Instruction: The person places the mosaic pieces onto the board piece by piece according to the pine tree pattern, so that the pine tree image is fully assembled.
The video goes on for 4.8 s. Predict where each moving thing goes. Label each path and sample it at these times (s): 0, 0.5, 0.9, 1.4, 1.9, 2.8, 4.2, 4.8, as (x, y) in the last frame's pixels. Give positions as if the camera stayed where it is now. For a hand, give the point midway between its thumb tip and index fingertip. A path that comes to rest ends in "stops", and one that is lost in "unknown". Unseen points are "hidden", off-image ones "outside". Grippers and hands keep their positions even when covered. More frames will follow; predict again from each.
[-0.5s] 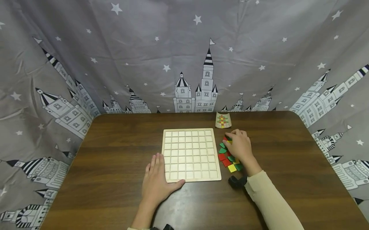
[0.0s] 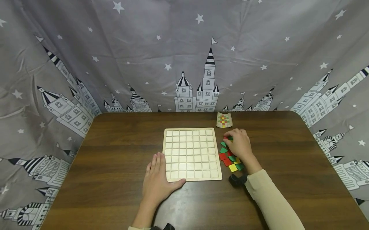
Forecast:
red triangle mosaic piece: (225, 138) (224, 134) (205, 130) (191, 131) (190, 132) stops
right hand: (216, 138) (213, 135) (195, 130) (181, 130) (180, 131) (184, 138) (224, 136) (222, 136)

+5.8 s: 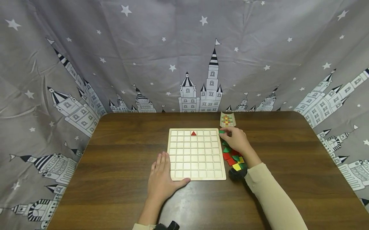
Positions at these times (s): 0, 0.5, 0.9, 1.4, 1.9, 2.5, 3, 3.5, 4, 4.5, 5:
green quarter-circle mosaic piece: (222, 132) (204, 131) (192, 134) (188, 137) stops
right hand: (213, 132) (193, 130) (183, 134) (179, 137) (179, 138) (179, 138) (178, 138) (178, 138) (179, 139) (186, 138) (225, 139)

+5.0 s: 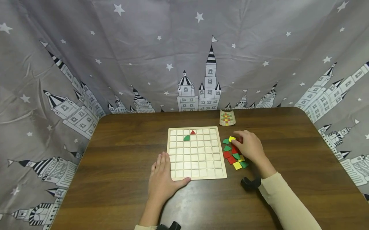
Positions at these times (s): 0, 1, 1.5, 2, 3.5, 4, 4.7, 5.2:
red square mosaic piece: (241, 140) (240, 137) (212, 133) (194, 135) stops
right hand: (225, 138) (230, 137) (203, 133) (184, 136) (184, 137) (184, 136) (184, 138) (191, 137)

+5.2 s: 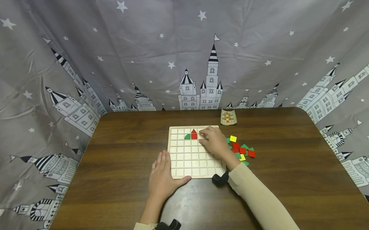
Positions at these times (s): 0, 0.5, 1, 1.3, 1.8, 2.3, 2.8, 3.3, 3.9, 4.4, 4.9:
green quarter-circle mosaic piece: (228, 140) (228, 140) (227, 140) (228, 140) (222, 134) (202, 133) (200, 134) stops
right hand: (192, 136) (216, 138) (217, 139) (218, 140) (211, 134) (192, 134) stops

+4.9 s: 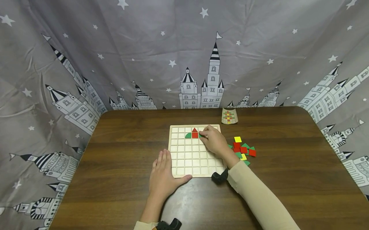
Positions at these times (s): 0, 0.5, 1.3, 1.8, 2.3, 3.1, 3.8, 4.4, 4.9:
green quarter-circle mosaic piece: (230, 146) (230, 146) (230, 146) (227, 147) (226, 144) (192, 141) (183, 141) stops
right hand: (192, 135) (203, 135) (219, 144) (220, 145) (217, 143) (184, 142) (175, 144) stops

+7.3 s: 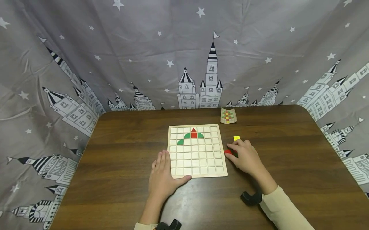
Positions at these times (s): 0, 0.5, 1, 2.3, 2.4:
red square mosaic piece: (228, 152) (228, 153) (228, 151) (190, 145) (188, 145)
right hand: (219, 150) (217, 153) (217, 152) (180, 146) (179, 146)

